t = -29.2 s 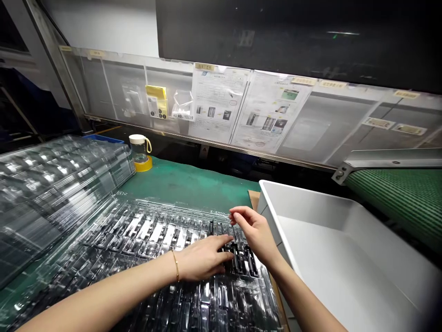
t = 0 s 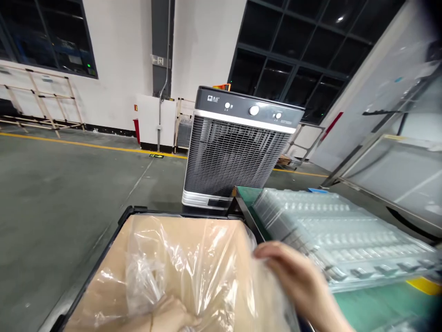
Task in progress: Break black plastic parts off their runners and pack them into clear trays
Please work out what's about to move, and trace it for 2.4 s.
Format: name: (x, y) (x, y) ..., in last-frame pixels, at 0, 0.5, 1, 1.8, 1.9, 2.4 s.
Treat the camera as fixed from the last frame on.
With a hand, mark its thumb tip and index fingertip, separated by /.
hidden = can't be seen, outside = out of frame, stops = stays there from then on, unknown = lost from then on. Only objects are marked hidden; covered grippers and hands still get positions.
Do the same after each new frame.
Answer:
large clear plastic liner bag: (190, 277) (187, 276) (187, 278) (189, 288) (190, 286) (189, 275)
right hand: (267, 259)/(260, 259) (188, 278)/(174, 285) (164, 298)/(160, 305) (177, 322)/(174, 310) outside/(167, 314) (194, 257)/(196, 276)

